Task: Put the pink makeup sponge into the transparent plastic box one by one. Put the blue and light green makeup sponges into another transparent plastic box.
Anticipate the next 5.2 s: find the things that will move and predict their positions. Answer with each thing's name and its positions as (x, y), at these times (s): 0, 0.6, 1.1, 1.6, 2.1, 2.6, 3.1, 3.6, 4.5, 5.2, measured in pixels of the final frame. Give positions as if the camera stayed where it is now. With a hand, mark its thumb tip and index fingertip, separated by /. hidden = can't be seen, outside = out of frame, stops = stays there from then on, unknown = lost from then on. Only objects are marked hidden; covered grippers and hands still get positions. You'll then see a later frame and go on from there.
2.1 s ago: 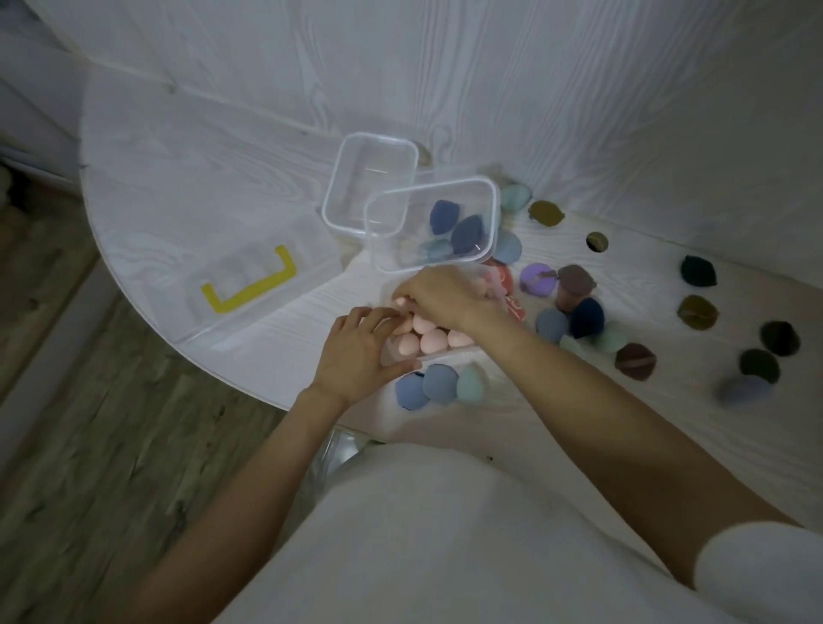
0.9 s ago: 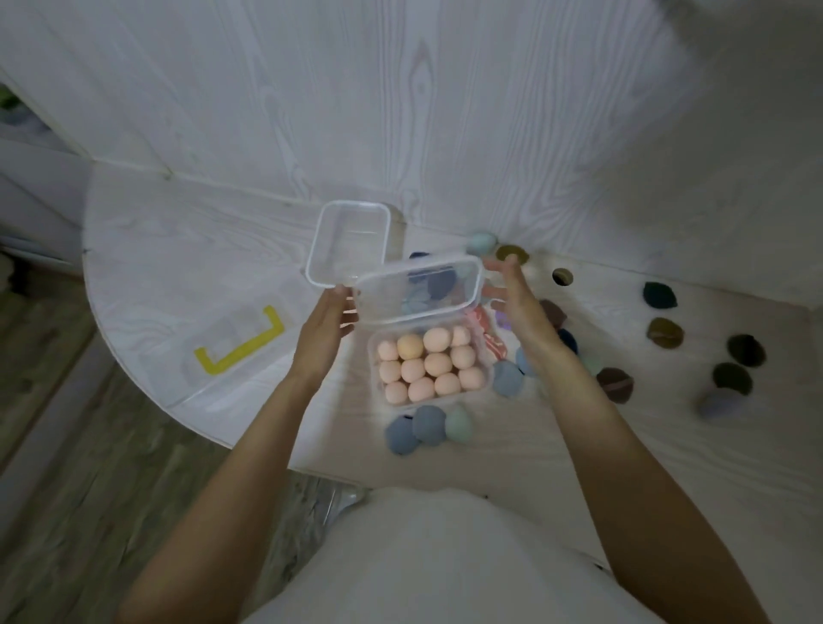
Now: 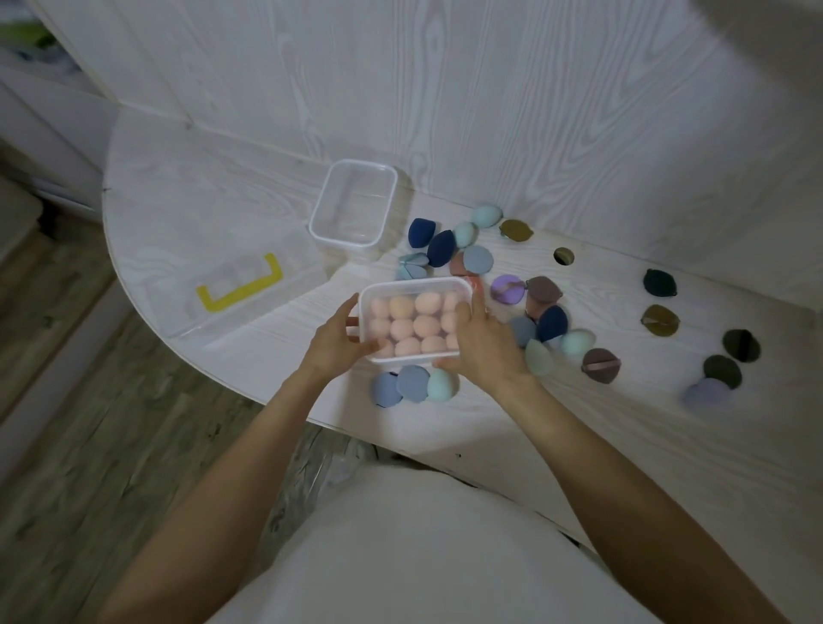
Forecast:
clear plastic box with white-rimmed lid (pink sponges): (415, 322) (419, 319) (292, 180) (273, 162) (312, 177) stops
clear plastic box with white-rimmed lid (blue and green sponges): (355, 207) (355, 207) (355, 207) (361, 209) (401, 261) (413, 272) (416, 273) (414, 265) (386, 266) (397, 244)
left hand: (386, 340)/(359, 291) (380, 337)/(364, 338) (229, 196)/(230, 195) (233, 184)/(229, 187) (287, 188)/(277, 171) (384, 276)/(374, 253) (404, 293)/(374, 292) (388, 266)/(374, 229) (369, 317)/(366, 311) (365, 310)/(376, 297)
right hand: (436, 357)/(461, 309) (468, 322)/(477, 295) (349, 188)/(355, 167) (369, 209)/(404, 191) (413, 259)/(446, 238) (450, 279)/(453, 257) (407, 332)/(435, 269) (495, 231)/(474, 234) (419, 216)/(420, 197) (515, 331)/(521, 318)

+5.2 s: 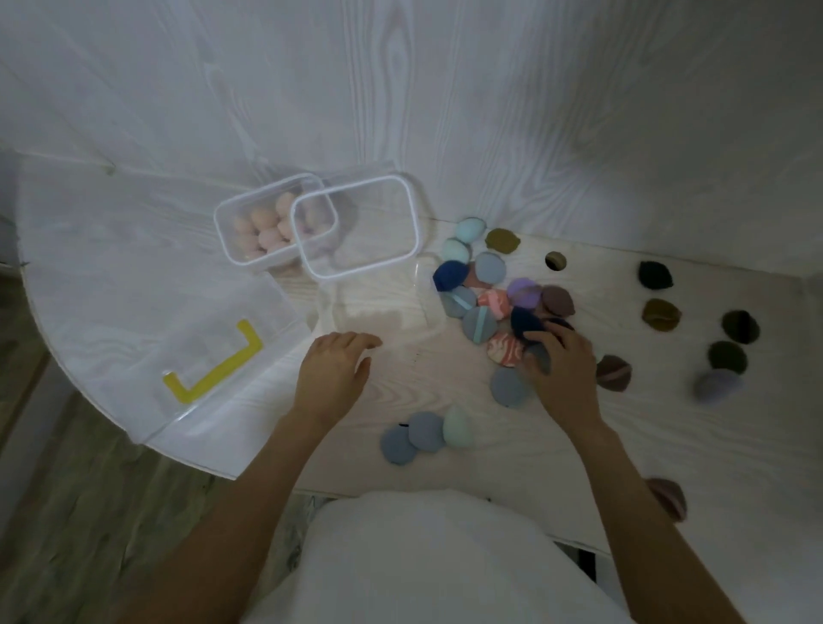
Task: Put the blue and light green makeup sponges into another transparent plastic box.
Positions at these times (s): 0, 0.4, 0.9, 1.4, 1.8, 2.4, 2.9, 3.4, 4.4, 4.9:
light green makeup sponge: hidden (559, 380) (453, 321) (359, 303) (354, 312) stops
light green makeup sponge: (458, 426) (458, 426) (458, 426) (458, 426) (458, 426) (458, 426) (460, 436) (399, 314) (374, 315) hidden
light green makeup sponge: (454, 252) (454, 252) (454, 252) (454, 252) (454, 252) (454, 252) (454, 252) (462, 251) (418, 283) (391, 311)
left hand: (363, 363)/(373, 347) (383, 346)/(399, 332) (357, 350)/(366, 338) (358, 330)/(342, 286) (356, 334)/(346, 307) (353, 319)/(349, 296) (471, 419)/(453, 390) (406, 322)/(405, 300) (384, 331)/(387, 308) (378, 326)/(386, 294)
right hand: (526, 358)/(528, 341) (553, 387)/(573, 366) (448, 331)/(455, 308) (359, 298)/(370, 297) (364, 306)/(361, 294) (385, 292)/(377, 280) (528, 382)/(520, 370) (480, 261)/(471, 249) (417, 284)/(425, 279) (394, 294)/(409, 309)

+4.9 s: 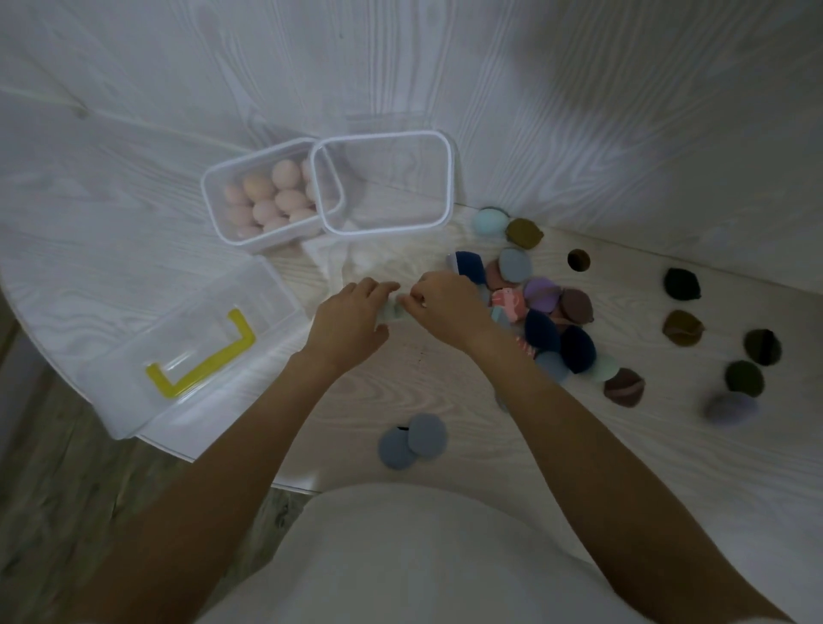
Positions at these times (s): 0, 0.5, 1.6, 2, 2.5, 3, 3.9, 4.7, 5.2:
light green makeup sponge: (396, 305) (411, 321) stops
light green makeup sponge: (489, 221) (482, 220) hidden hidden (436, 313) stops
navy blue makeup sponge: (468, 268) (468, 268) (468, 268) (468, 268) (468, 268) (484, 266) (374, 277) (380, 283) (372, 282)
navy blue makeup sponge: (577, 349) (577, 349) (577, 349) (577, 349) (577, 349) (576, 347) (499, 315) (493, 321) (409, 267)
left hand: (381, 323)/(393, 288) (384, 334)/(397, 299) (400, 330)/(396, 319) (406, 327)/(397, 304) (407, 291)/(410, 275) (479, 272)/(481, 249) (358, 290)/(385, 265) (368, 290)/(387, 284) (368, 293)/(374, 269)
right hand: (402, 290)/(417, 305) (500, 229)/(495, 211) (429, 295)/(444, 296) (430, 281)/(444, 301) (480, 277)/(466, 277) (570, 361)/(587, 332) (483, 322)/(518, 293) (482, 325)/(498, 292) (407, 273)/(420, 259)

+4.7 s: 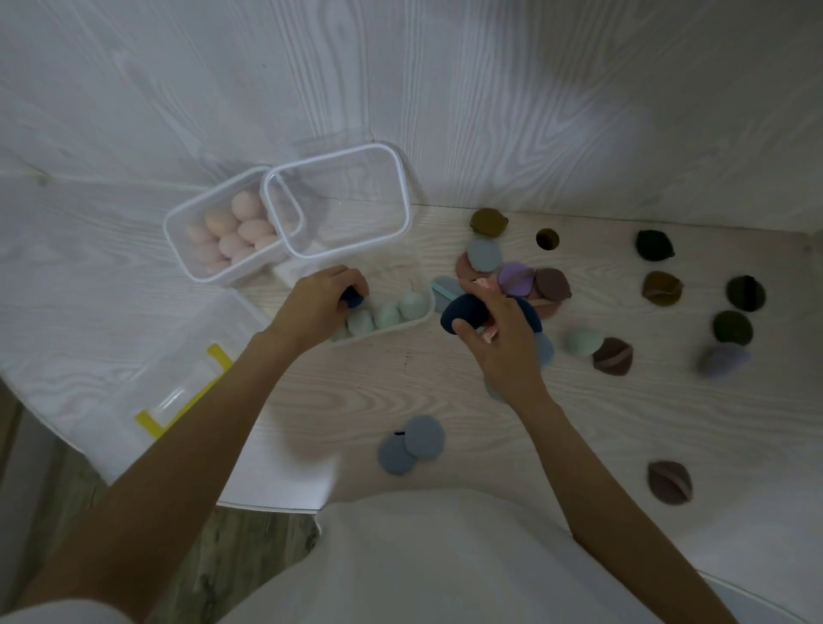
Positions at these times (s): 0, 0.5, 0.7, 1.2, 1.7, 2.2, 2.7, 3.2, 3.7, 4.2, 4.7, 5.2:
light green makeup sponge: (584, 341) (584, 341) (584, 341) (584, 341) (584, 341) (584, 341) (584, 341) (584, 341) (584, 341) (584, 341) (590, 346) (389, 360)
navy blue makeup sponge: (351, 296) (346, 296) (346, 298) (341, 303) hidden hidden hidden hidden hidden (347, 325) stops
navy blue makeup sponge: (464, 314) (377, 276) (373, 291) (378, 319) stops
navy blue makeup sponge: (527, 316) (527, 316) (527, 316) (518, 308) (508, 298) (395, 300) (395, 310) (401, 304) (410, 313) stops
grey-lavender makeup sponge: (723, 359) (723, 359) (723, 359) (723, 359) (723, 359) (723, 359) (723, 359) (723, 359) (723, 359) (723, 359) (735, 352) (491, 360)
left hand: (341, 304)/(359, 295) (343, 307)/(345, 282) (340, 308)/(345, 290) (385, 351)/(360, 294) (390, 366)/(378, 297) (386, 366)/(368, 312) (390, 367)/(376, 310) (399, 362)/(377, 304) (408, 350)/(391, 308) (553, 366)/(553, 348) (580, 360)/(592, 339) (403, 371)/(383, 345)
right hand: (454, 320)/(465, 285) (376, 281)/(387, 265) (370, 285)/(390, 281) (458, 292)/(456, 282) (500, 310)/(512, 266) (410, 309)/(398, 302) (401, 308)/(395, 304) (403, 302)/(397, 284) (438, 333)/(428, 313) (600, 386)/(587, 373) (696, 365)/(712, 341) (489, 374)/(493, 345)

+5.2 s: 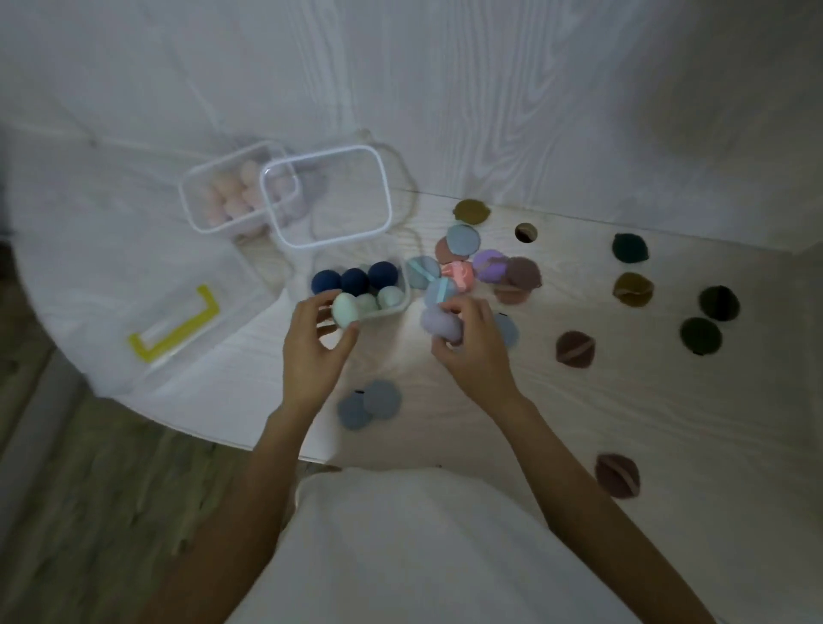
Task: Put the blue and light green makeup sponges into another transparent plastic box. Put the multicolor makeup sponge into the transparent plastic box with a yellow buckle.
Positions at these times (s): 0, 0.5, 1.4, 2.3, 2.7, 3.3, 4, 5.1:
clear plastic box with white-rimmed lid (blue and green sponges): (351, 283) (351, 283) (351, 283) (351, 283) (342, 283) (353, 289) (321, 231) (209, 160)
clear plastic box with yellow handle: (174, 322) (174, 322) (174, 322) (174, 322) (174, 322) (174, 322) (174, 322) (323, 328)
light green makeup sponge: (345, 309) (293, 254) (337, 268) (195, 148) stops
grey-lavender makeup sponge: (441, 323) (362, 262) (222, 136) stops
left hand: (356, 321)/(341, 295) (297, 262)/(277, 239) (326, 278)/(320, 268) (299, 251)/(296, 242) (236, 193)/(266, 196) (323, 326)/(292, 271) (261, 257)/(240, 228) (343, 333)/(335, 283)
right hand: (439, 336)/(445, 310) (368, 280)/(362, 268) (386, 289)/(404, 256) (397, 263)/(403, 246) (379, 150)/(385, 136) (378, 343)/(383, 296) (359, 255)/(368, 226) (351, 355)/(335, 306)

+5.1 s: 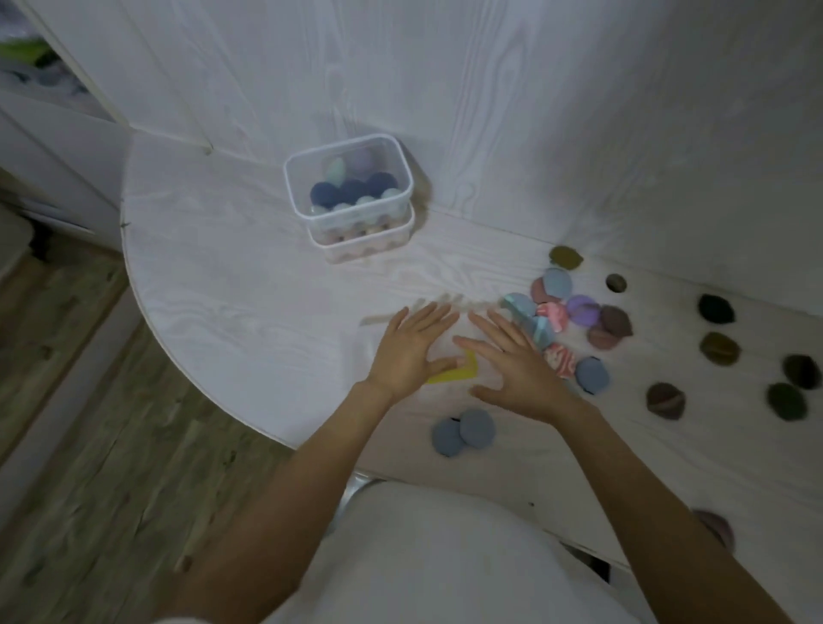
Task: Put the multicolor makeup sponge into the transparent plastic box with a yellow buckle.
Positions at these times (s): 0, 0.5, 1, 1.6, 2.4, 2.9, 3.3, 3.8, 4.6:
clear plastic box with yellow handle: (437, 354) (449, 354) (452, 352) (469, 332) (450, 294) (441, 305) (435, 284) stops
round blue powder puff: (447, 437) (447, 437) (447, 437) (447, 437) (447, 437) (447, 437) (447, 437) (447, 437) (373, 330)
round blue powder puff: (476, 428) (476, 428) (476, 428) (476, 428) (476, 428) (476, 428) (476, 428) (476, 428) (467, 362)
left hand: (467, 362)/(454, 313) (418, 391)/(421, 319) (441, 400)/(428, 316) (442, 348)/(422, 273) (444, 359)/(429, 286) (410, 289)/(401, 255) (385, 223)/(388, 218) (455, 405)/(455, 376) (360, 332)/(373, 315)
right hand: (468, 384)/(455, 335) (512, 365)/(469, 328) (455, 318)/(478, 329) (489, 306)/(526, 320) (504, 310)/(511, 295) (495, 300)/(514, 277) (490, 311)/(511, 291) (483, 409)/(481, 375) (479, 361)/(471, 349)

